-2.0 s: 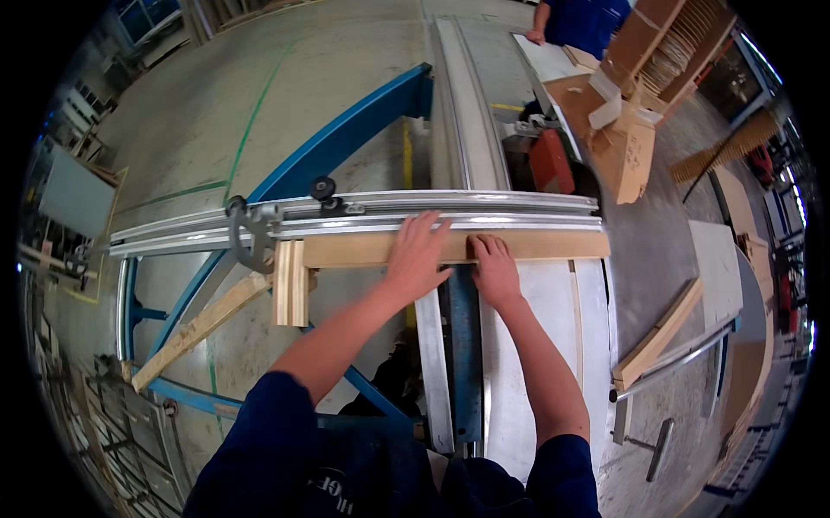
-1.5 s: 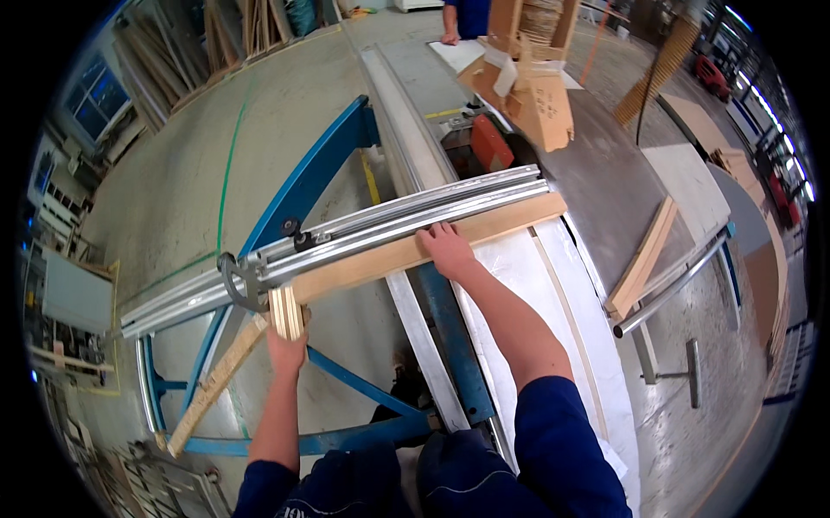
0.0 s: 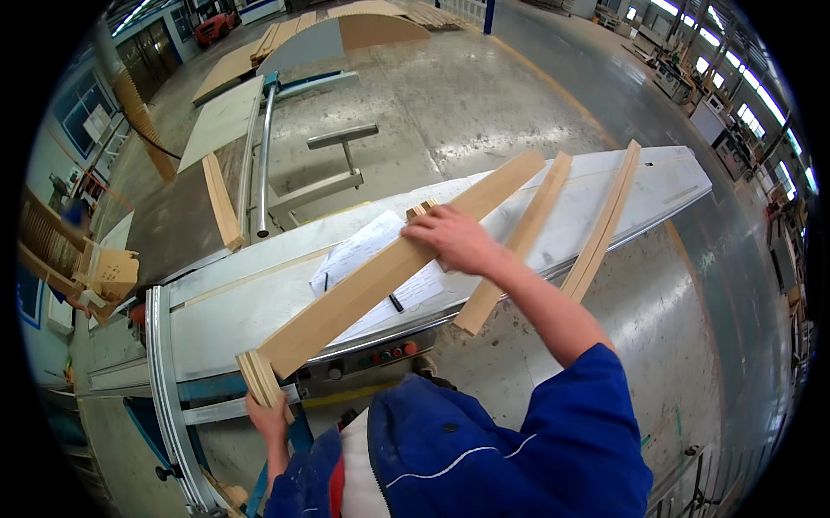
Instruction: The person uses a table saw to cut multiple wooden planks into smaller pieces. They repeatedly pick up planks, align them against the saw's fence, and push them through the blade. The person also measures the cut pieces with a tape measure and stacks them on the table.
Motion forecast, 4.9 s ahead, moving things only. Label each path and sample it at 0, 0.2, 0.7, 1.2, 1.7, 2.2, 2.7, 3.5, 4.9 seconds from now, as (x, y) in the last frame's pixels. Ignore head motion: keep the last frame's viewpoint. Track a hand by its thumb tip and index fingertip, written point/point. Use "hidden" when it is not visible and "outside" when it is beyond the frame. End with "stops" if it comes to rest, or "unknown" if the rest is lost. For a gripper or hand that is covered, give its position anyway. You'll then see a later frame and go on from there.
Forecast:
wooden plank stack: (405, 256) (463, 234) (501, 233) (508, 219) (514, 216) (514, 221) (509, 210) stops
short plywood spacer block: (259, 378) (260, 347) (266, 342) stops
pair of long wooden planks: (603, 227) (603, 227) (603, 227) (603, 227) (603, 227) (603, 227) (599, 241) (499, 224) (197, 360)
left hand: (283, 395)/(254, 388) (276, 365)/(248, 359) (338, 320)/(317, 303) (456, 331)/(441, 287) (471, 333)/(456, 289) (471, 327)/(460, 291) (455, 318)/(447, 292) (444, 290)/(441, 262) (275, 465)/(251, 466)
right hand: (433, 241)/(406, 230) (485, 217)/(466, 209) (513, 228)/(496, 224) (508, 221)/(497, 220) (523, 237)/(524, 214) (507, 252)/(529, 236) (575, 281)/(597, 283) (495, 237)/(503, 244) (241, 431)/(246, 409)

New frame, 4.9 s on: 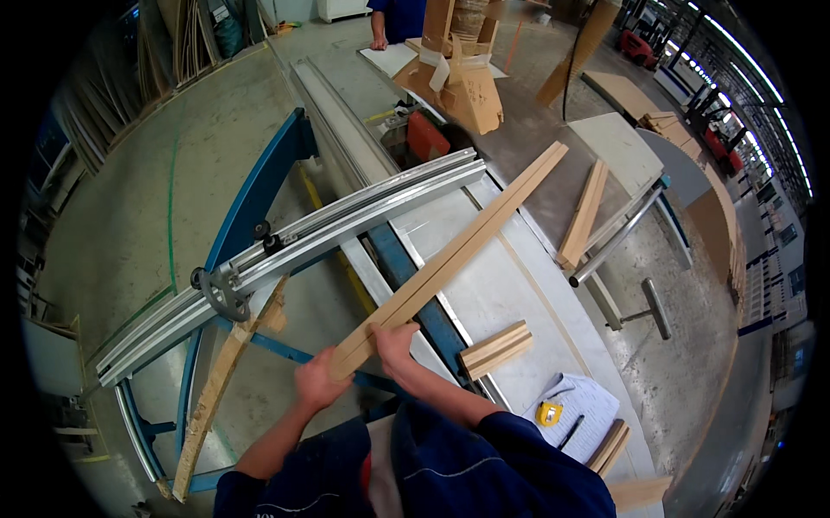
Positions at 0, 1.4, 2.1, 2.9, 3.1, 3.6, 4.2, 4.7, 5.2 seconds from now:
short plywood spacer block: (495, 350) (498, 354) (411, 337) (283, 326) (282, 320) (285, 319) (290, 321) (282, 322) (281, 329)
pair of long wooden planks: (447, 263) (414, 218) (414, 218) (392, 231) (392, 235) (379, 240) stops
left hand: (350, 376)/(334, 346) (361, 310)/(345, 288) (395, 358)/(378, 330) (298, 341)/(302, 343) (295, 333)/(299, 336) (293, 330)/(299, 335) (295, 326)/(298, 331) (292, 328)/(296, 330) (290, 336)/(293, 337)
right hand: (371, 322)/(395, 317) (506, 368)/(488, 344) (426, 347)/(402, 329) (354, 255)/(357, 268) (368, 242)/(358, 248) (359, 246)/(352, 251) (368, 244)/(359, 244) (364, 245)/(360, 249) (348, 250)/(351, 253)

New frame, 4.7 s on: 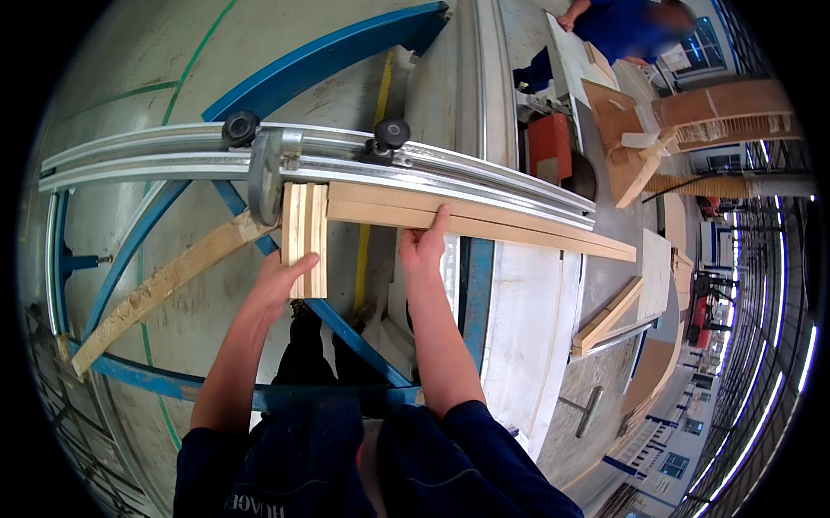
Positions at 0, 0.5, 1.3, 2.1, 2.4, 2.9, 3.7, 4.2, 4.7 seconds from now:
pair of long wooden planks: (473, 220) (473, 222) (493, 234) (509, 268) (481, 238) (471, 225) (482, 224) (468, 220) (463, 218)
left hand: (315, 257)/(310, 250) (306, 264)/(302, 257) (297, 251)/(295, 241) (292, 249)/(286, 239) (297, 254)/(295, 242) (307, 255)/(300, 246) (298, 253)/(295, 246) (312, 252)/(308, 248) (313, 249)/(308, 247)
right hand: (447, 208)/(432, 202) (429, 203)/(423, 201) (430, 230)/(423, 223) (441, 278)/(428, 280) (428, 235)/(415, 239) (453, 249)/(476, 195) (461, 233)/(470, 180) (401, 257)/(404, 246) (455, 215)/(439, 206)

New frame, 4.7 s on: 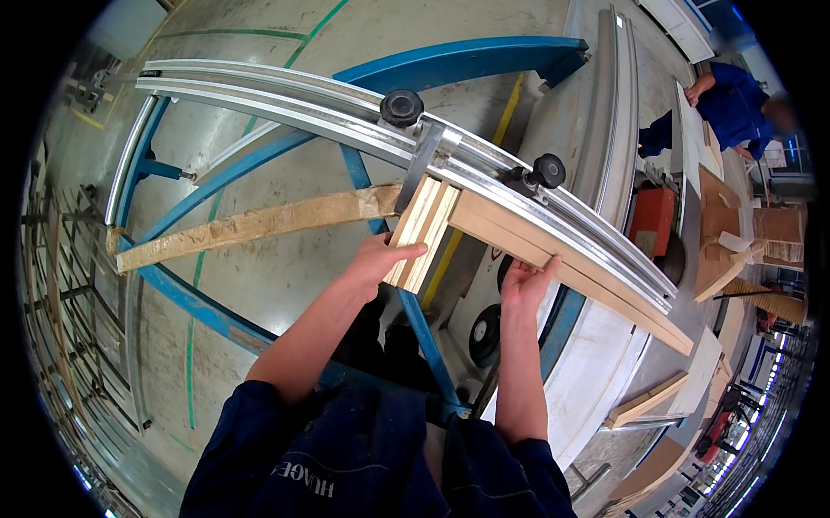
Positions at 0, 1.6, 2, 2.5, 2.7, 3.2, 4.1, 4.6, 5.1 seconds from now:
pair of long wooden planks: (568, 265) (563, 265) (563, 262) (582, 274) (621, 292) (639, 300) (619, 283) stops
short wooden offcut pair: hidden hidden hidden hidden hidden hidden (690, 342) (667, 332) (631, 389)
sliding saw table with aluminium fence: (599, 337) (599, 337) (599, 337) (599, 337) (606, 326) (605, 326) (585, 312) (581, 312) (578, 316)
left hand: (424, 247)/(415, 241) (422, 231)/(412, 224) (427, 240)/(411, 235) (373, 249)/(353, 242) (491, 282)/(499, 254) (580, 281)/(609, 237) (579, 272)/(605, 231) (578, 274)/(608, 233) (586, 280)/(611, 236)
right hand: (561, 259)/(546, 244) (614, 265)/(620, 258) (622, 271)/(628, 266) (607, 267)/(615, 261) (607, 258)/(616, 255) (607, 252)/(613, 249) (660, 345)/(668, 342) (662, 331)/(667, 319) (620, 392)/(626, 383)

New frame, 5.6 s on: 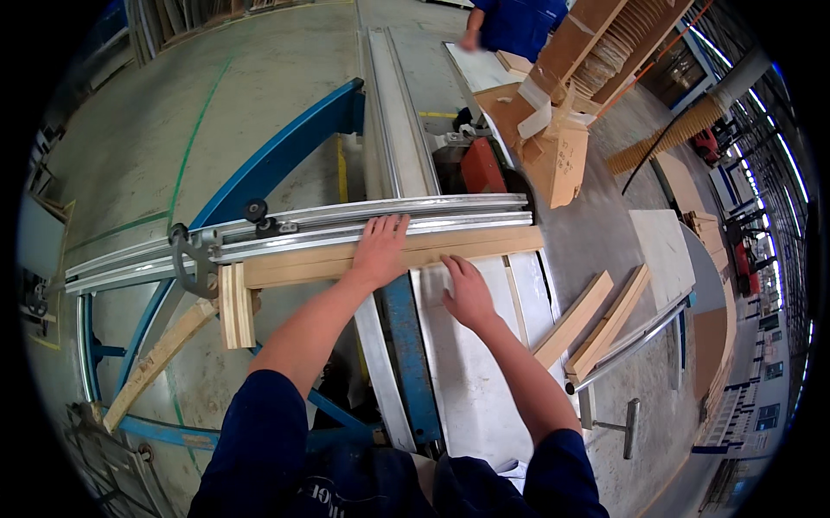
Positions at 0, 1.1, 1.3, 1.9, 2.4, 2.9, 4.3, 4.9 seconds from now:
short plywood spacer block: (236, 306) (241, 336) (237, 347) (317, 373) (387, 452) outside outside outside
pair of long wooden planks: (396, 254) (408, 285) (428, 302) outside outside outside outside outside
short wooden offcut pair: (573, 320) (573, 320) (573, 320) (573, 320) (573, 320) (573, 320) (573, 320) (563, 301)
left hand: (406, 270)/(403, 220) (255, 363)/(227, 339) (254, 373)/(227, 347) (318, 386)/(304, 351) (376, 461)/(376, 427) outside/(429, 506) (509, 487)/(526, 462) (518, 324)/(528, 302)
right hand: (452, 294)/(448, 260) (404, 280)/(398, 270) (407, 298)/(402, 287) outside outside outside outside (484, 439)/(496, 421)

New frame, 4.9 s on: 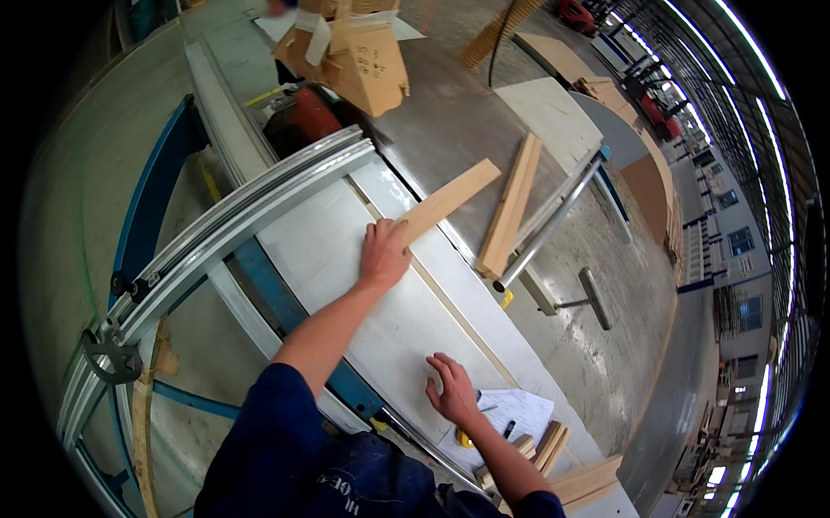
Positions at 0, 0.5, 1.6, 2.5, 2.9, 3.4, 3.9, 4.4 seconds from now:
short wooden offcut pair: (441, 205) (386, 169) (388, 160) (388, 156) (374, 162) (356, 169) (357, 172) (365, 179)
left hand: (405, 250)/(404, 223) (337, 214)/(339, 187) (360, 189)/(352, 163) (355, 188)/(348, 168) unknown
right hand: (431, 382)/(431, 359) (422, 340)/(412, 308) (425, 349)/(415, 317) (421, 344)/(411, 315) unknown

